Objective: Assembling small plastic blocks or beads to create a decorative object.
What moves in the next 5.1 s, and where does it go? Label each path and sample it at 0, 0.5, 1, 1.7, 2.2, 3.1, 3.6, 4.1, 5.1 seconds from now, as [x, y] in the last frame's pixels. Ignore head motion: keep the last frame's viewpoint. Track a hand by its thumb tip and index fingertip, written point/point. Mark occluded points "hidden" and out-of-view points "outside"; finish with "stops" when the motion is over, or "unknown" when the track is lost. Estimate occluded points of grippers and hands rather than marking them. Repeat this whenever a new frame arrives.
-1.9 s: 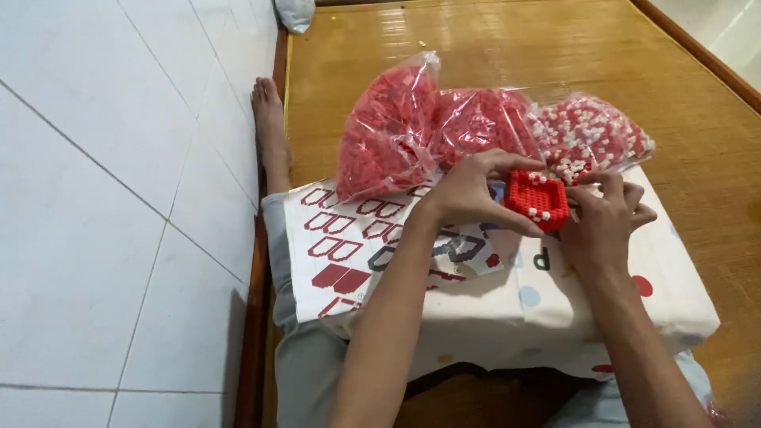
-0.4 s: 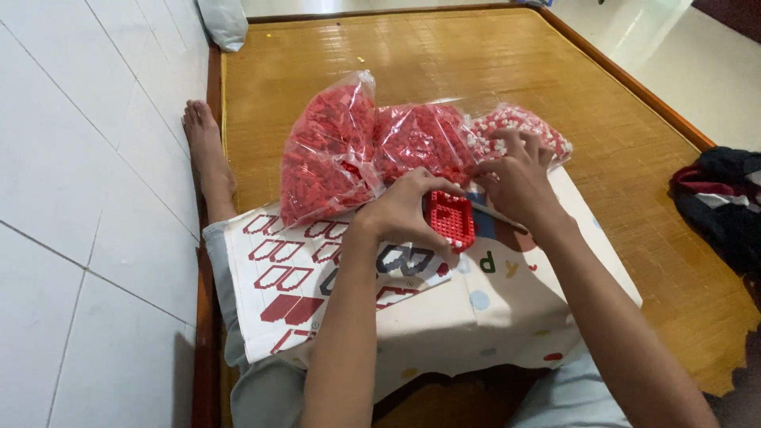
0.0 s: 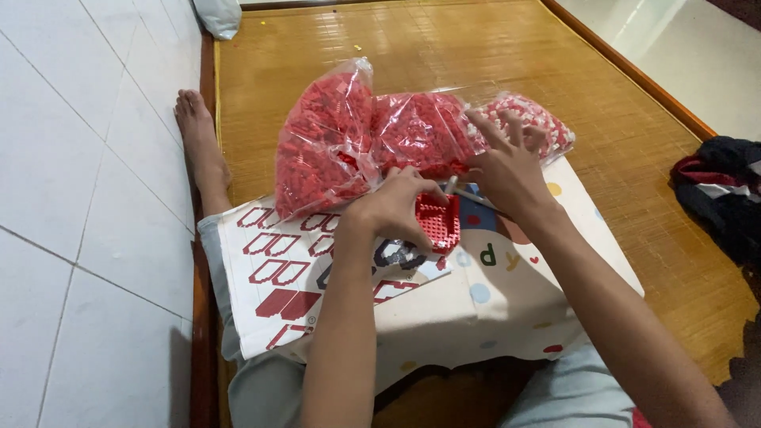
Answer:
red block box with white studs: [436, 221] [452, 233] stops
left hand: [430, 257]/[444, 204] [473, 212]/[464, 168] [510, 196]/[507, 188] [498, 175]/[499, 174] [495, 177]/[495, 180] [503, 184]/[501, 188] [502, 183]/[504, 190] [505, 185]/[506, 191] [509, 190]/[512, 199]
right hand: [456, 175]/[466, 167] [473, 173]/[481, 170] [501, 201]/[508, 196] [542, 219]/[543, 213] [506, 200]/[503, 181] [512, 199]/[500, 197] [509, 202]/[501, 199] stops

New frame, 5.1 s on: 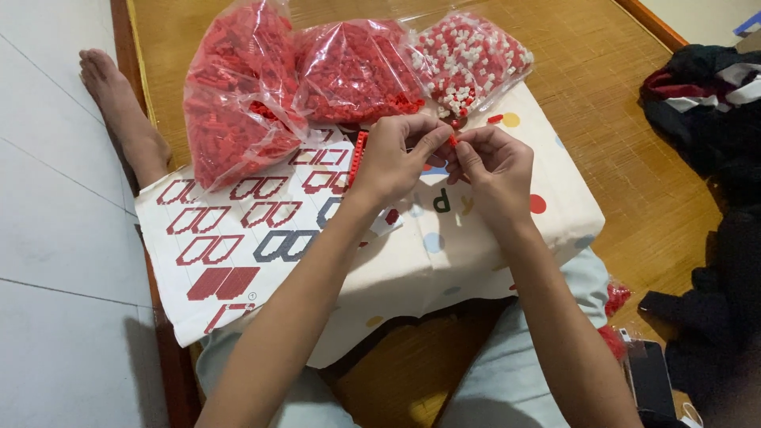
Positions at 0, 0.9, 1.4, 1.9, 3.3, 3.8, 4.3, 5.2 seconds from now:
left hand: [453, 126]/[458, 136] [454, 120]/[461, 123] [453, 114]/[459, 116] [453, 116]/[459, 116] [452, 121]/[459, 123] [455, 124]/[463, 128] stops

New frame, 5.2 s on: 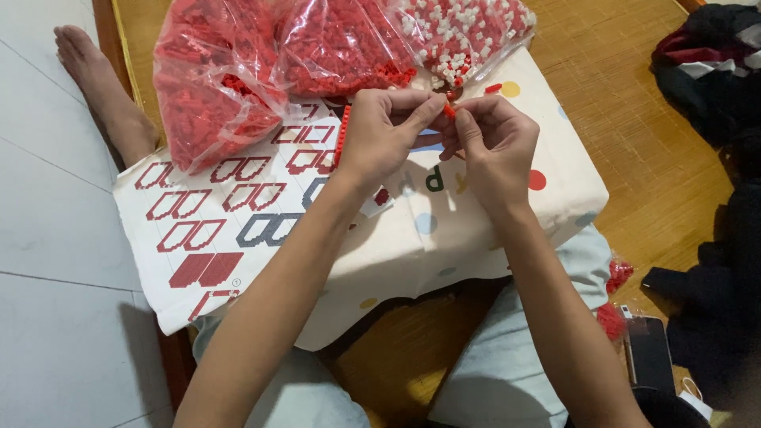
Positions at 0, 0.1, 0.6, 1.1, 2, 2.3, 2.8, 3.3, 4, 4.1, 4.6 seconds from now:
red block box with white studs: [344, 137] [344, 137] [344, 137] [344, 137] [332, 153] [380, 180] [416, 206] [398, 139] [390, 156] stops
small red block assembly: [449, 111] [449, 112] [406, 86] [375, 78] [340, 52] hidden hidden hidden [424, 96] [429, 107] [450, 141]
left hand: [448, 97]/[455, 101] [451, 99]/[455, 100] [397, 75]/[411, 79] [393, 84]/[394, 86] [352, 50]/[366, 56] [339, 35]/[350, 44] [345, 28]/[351, 44] [373, 35]/[375, 60] [444, 112]/[434, 99] [448, 120]/[438, 109] [462, 156]/[450, 140]
right hand: [458, 108]/[451, 111] [457, 110]/[450, 111] [413, 79]/[414, 90] [391, 77]/[389, 89] [358, 177]/[368, 164] [446, 133]/[434, 158] [460, 128]/[431, 155] [423, 145]/[418, 143] [440, 134]/[444, 107] [443, 134]/[444, 114] [450, 169]/[452, 131]

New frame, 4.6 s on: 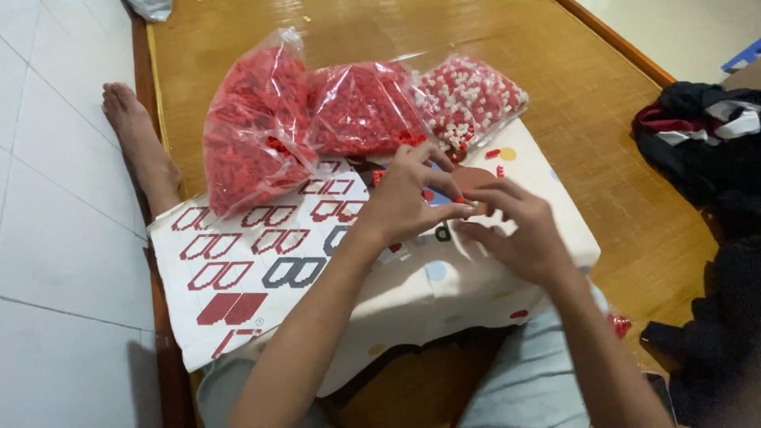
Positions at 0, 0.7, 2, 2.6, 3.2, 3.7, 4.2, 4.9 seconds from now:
red block box with white studs: [383, 181] [416, 205] [417, 217] stops
small red block assembly: [461, 202] [449, 227] hidden [451, 167] [444, 172] [452, 164] [454, 159] [459, 177]
small red brick: [492, 153] [492, 153] [494, 151] [484, 155] hidden hidden hidden [481, 168]
left hand: [472, 216]/[461, 202] [419, 249]/[416, 219] [465, 225]/[460, 220] [446, 172]/[455, 160] [449, 183]/[458, 162] [461, 170]/[469, 146] [454, 163]/[463, 141] [454, 175]/[463, 149]
right hand: [460, 226]/[462, 194] [459, 226]/[456, 221] [500, 156]/[496, 146] [481, 158]/[487, 146] [486, 158]/[490, 151] [488, 158]/[491, 150] [482, 166]/[485, 157] [479, 176]/[477, 158]

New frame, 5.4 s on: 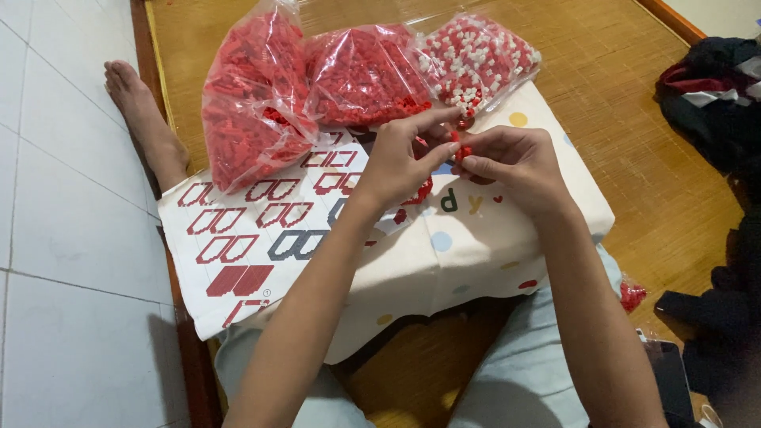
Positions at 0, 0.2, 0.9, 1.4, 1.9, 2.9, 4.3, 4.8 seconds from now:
small red block assembly: [455, 140] [460, 149] [461, 152] [460, 154] [460, 156] [460, 159] [468, 143] [394, 91]
left hand: [455, 143]/[462, 106] [459, 143]/[468, 120] [459, 146]/[469, 127] [459, 148]/[469, 128] [458, 153]/[472, 133] [459, 159]/[472, 146] [483, 158]/[479, 117] [404, 98]/[390, 56]
right hand: [464, 162]/[459, 146] [466, 159]/[462, 145] [464, 158]/[463, 147] [466, 159]/[464, 150] [463, 161]/[463, 153] [459, 159]/[467, 157] [470, 153]/[472, 149] [557, 79]/[546, 99]

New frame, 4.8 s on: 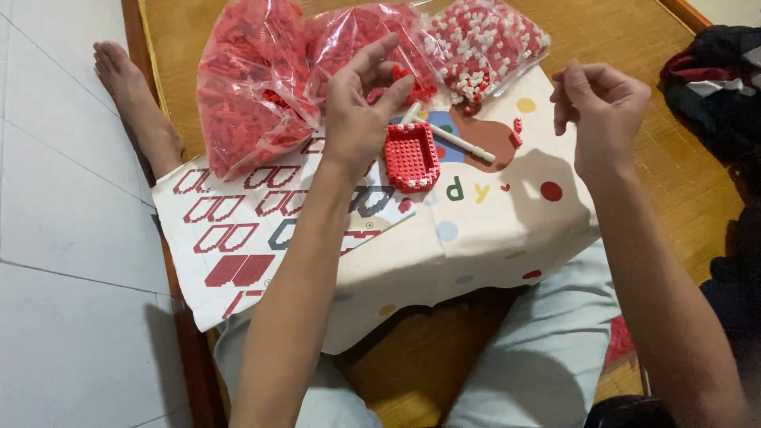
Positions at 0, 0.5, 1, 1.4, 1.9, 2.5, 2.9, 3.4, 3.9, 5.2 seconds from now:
small red block assembly: [398, 74] [378, 75] [368, 65] [378, 70] [385, 76] [388, 78] [401, 82] [423, 93] [445, 107] [457, 127]
small red brick: hidden hidden hidden hidden hidden hidden hidden [484, 162] [473, 116] [464, 128]
left hand: [408, 81]/[394, 35] [389, 80]/[366, 48] [382, 71]/[380, 59] [391, 76]/[389, 62] [398, 80]/[396, 68] [401, 80]/[393, 67] [414, 81]/[404, 70] [441, 99]/[436, 79] [445, 115]/[447, 95] [459, 137]/[464, 113]
right hand: [568, 62]/[556, 84] [439, 78]/[441, 80] [418, 97]/[432, 83] [420, 95]/[428, 86] [421, 102]/[438, 88] [418, 111]/[442, 87] [437, 104]/[456, 91] [481, 169]/[478, 156] [471, 124]/[473, 104] [466, 128]/[463, 117]

